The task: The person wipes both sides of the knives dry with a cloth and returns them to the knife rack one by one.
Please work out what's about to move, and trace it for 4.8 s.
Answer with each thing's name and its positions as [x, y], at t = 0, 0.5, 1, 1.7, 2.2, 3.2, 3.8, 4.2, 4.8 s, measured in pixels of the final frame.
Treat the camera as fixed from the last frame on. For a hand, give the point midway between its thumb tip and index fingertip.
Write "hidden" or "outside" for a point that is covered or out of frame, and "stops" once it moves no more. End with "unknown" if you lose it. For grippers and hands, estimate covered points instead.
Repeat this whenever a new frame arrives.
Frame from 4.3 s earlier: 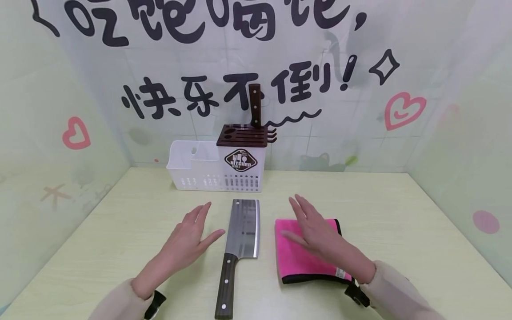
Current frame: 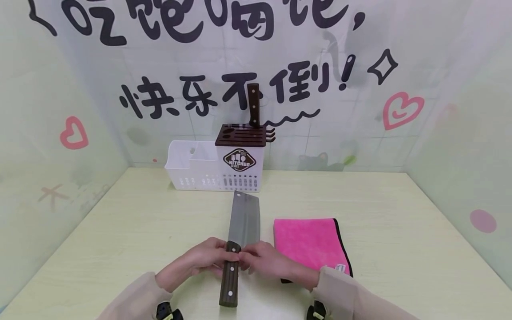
steel cleaver with dark wooden handle: [242, 234] [244, 230] [249, 224] [262, 219] [266, 217] [263, 215] [251, 212] [245, 213] [241, 211]
left hand: [232, 256] [234, 252] [241, 248] [256, 243] [261, 244] [253, 239] [240, 235] [231, 237] [228, 234]
right hand: [229, 258] [232, 255] [235, 252] [246, 237] [246, 233] [243, 232] [263, 245] [293, 244] [299, 264]

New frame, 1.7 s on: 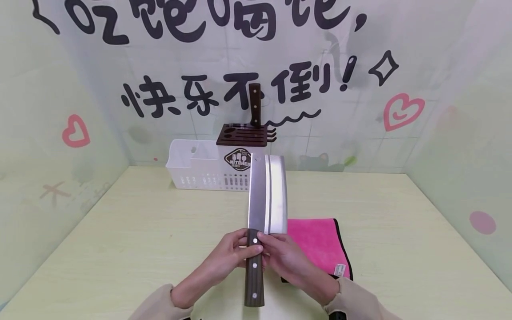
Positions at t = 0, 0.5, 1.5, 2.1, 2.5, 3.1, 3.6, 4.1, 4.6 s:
steel cleaver with dark wooden handle: [263, 219] [267, 216] [264, 214] [252, 211] [246, 212] [242, 210] [246, 211] [248, 211] [250, 213]
left hand: [257, 242] [262, 243] [253, 239] [241, 234] [232, 236] stops
right hand: [246, 237] [247, 232] [244, 231] [263, 245] [293, 243] [299, 263] [296, 258] [295, 258] [285, 262]

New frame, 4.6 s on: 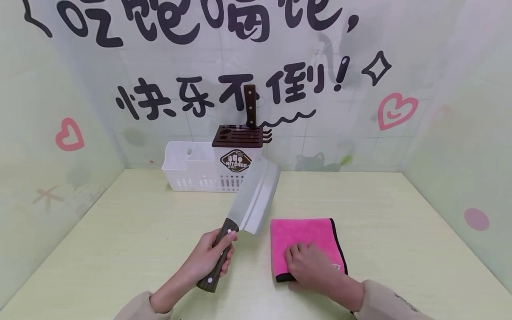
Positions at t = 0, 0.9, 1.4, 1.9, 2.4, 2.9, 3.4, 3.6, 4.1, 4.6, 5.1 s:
steel cleaver with dark wooden handle: [246, 213] [245, 215] [246, 214] [250, 213] [255, 214] [258, 214] [259, 213] [259, 212] [259, 210] [259, 210] [260, 214]
pink cloth with black trim: [306, 249] [309, 239] [311, 215] [319, 192] [290, 199] [291, 195] [289, 199] [285, 206] [281, 217] [282, 211] [292, 196]
left hand: [231, 236] [228, 238] [229, 238] [232, 236] [239, 238] [243, 240] stops
right hand: [282, 263] [288, 244] [302, 217] [311, 190] [276, 203] [272, 205] [263, 209] [258, 214] [255, 222] [258, 217] [268, 203]

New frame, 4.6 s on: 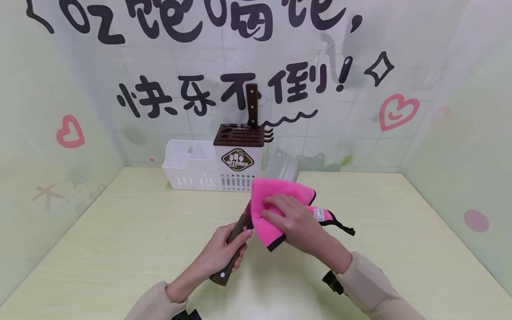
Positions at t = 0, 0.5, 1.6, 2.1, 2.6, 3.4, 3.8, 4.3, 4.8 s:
steel cleaver with dark wooden handle: [260, 210] [261, 213] [262, 214] [260, 211] [260, 207] [260, 200] [258, 195] [257, 188] [257, 188]
pink cloth with black trim: [283, 211] [293, 196] [307, 175] [309, 177] [309, 182] [293, 198] [288, 207] [284, 215] [284, 214]
left hand: [244, 236] [244, 240] [242, 242] [241, 238] [241, 234] [242, 226] [241, 222] [240, 216] [240, 217]
right hand: [259, 217] [269, 203] [286, 183] [289, 187] [286, 190] [268, 207] [264, 215] [259, 222] [262, 224]

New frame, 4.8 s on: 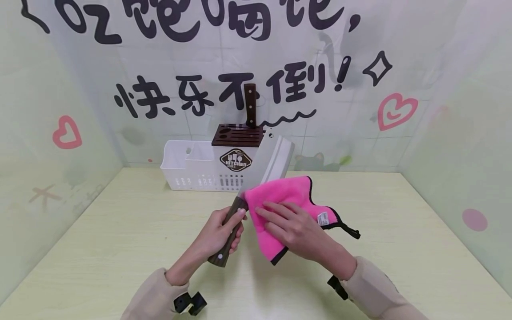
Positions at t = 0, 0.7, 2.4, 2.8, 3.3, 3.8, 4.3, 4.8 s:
steel cleaver with dark wooden handle: [255, 188] [256, 192] [262, 201] [263, 201] [263, 200] [263, 197] [262, 194] [262, 193]
pink cloth with black trim: [283, 214] [291, 205] [318, 173] [317, 173] [308, 180] [302, 188] [293, 200] [287, 209]
left hand: [238, 217] [239, 220] [241, 227] [243, 227] [244, 225] [244, 222] [244, 220] [244, 218]
right hand: [261, 224] [269, 212] [298, 181] [295, 182] [283, 190] [274, 198] [267, 207] [260, 215]

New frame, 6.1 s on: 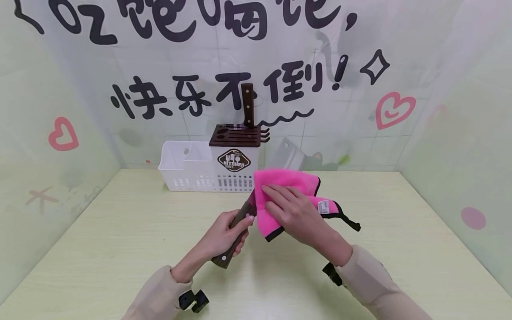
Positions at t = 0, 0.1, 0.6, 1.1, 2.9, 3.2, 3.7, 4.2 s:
pink cloth with black trim: [289, 201] [291, 197] [299, 187] [304, 175] [312, 173] [309, 173] [301, 178] [292, 194]
right hand: [262, 206] [264, 203] [273, 192] [280, 184] [291, 180] [287, 179] [275, 186] [263, 201]

